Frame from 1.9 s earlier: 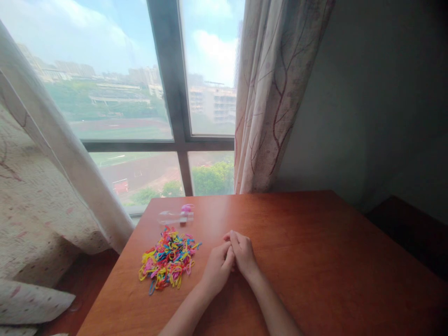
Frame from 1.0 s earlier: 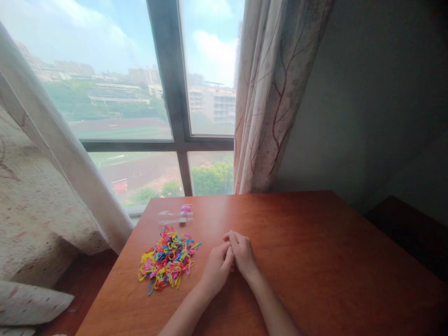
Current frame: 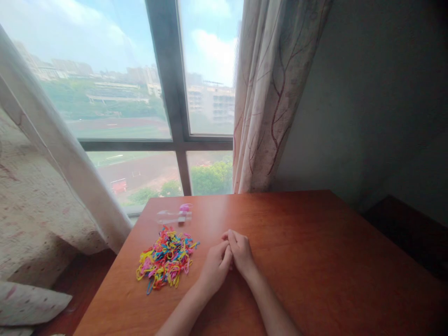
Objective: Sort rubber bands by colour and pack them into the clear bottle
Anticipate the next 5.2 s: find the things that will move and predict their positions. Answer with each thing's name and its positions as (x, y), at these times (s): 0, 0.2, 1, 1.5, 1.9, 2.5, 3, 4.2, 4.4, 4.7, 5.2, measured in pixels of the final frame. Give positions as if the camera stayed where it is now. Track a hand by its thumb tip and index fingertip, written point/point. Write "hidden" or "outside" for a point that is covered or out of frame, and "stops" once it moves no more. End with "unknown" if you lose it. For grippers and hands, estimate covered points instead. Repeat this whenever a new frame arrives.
pile of colourful rubber bands: (166, 258) (166, 258) (172, 261) (198, 266) (206, 271) (211, 271) stops
left hand: (234, 247)/(235, 261) (217, 241)/(219, 243) (181, 241)/(185, 239) (217, 254)/(222, 249) (240, 263)/(247, 246) (166, 234)/(163, 233) (168, 231)/(162, 230) (179, 236)/(179, 230) (178, 237)/(180, 227) (180, 233)/(183, 229) (184, 235)/(184, 239)
right hand: (230, 229)/(221, 241) (226, 232)/(220, 244) (224, 236)/(219, 248) (228, 233)/(221, 243) (243, 230)/(235, 235) (240, 231)/(234, 239) (239, 233)/(233, 241) (238, 233)/(234, 243) stops

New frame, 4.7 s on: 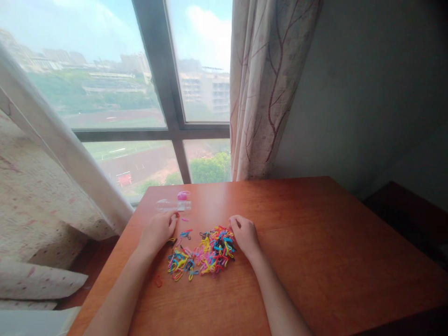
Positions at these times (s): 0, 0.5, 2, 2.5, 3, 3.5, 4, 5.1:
left hand: (176, 218)/(179, 215) (181, 221)/(181, 224) (172, 240)/(177, 239) (171, 239)/(178, 233) (193, 222)/(191, 223) (193, 221)/(193, 225) (150, 260)/(157, 245) (204, 250)/(210, 250)

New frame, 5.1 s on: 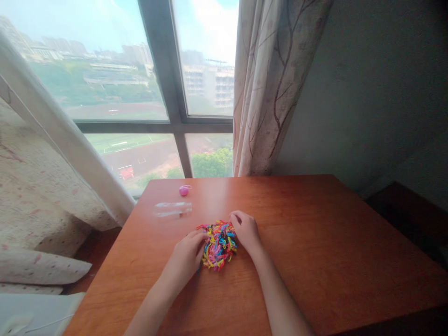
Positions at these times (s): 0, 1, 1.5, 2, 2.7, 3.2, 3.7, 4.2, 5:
left hand: (204, 243)/(210, 244) (186, 263)/(188, 269) (197, 249)/(204, 247) (188, 240)/(191, 241) (194, 252)/(198, 253) (196, 263)/(202, 260) (200, 260)/(209, 260) (200, 249)/(202, 238) (206, 242)/(208, 224)
right hand: (233, 215)/(228, 219) (233, 216)/(228, 218) (233, 217)/(228, 218) (234, 217)/(228, 218) (235, 217)/(228, 217) (237, 215)/(230, 214) (228, 220)/(223, 220) (207, 224)/(206, 223) (219, 227)/(210, 223)

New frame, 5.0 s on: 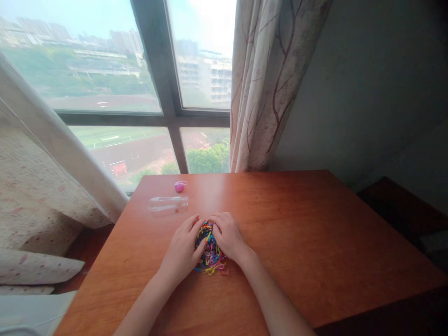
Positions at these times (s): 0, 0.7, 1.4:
right hand: (217, 224)/(207, 220) (229, 222)/(219, 220) (225, 230)/(218, 221)

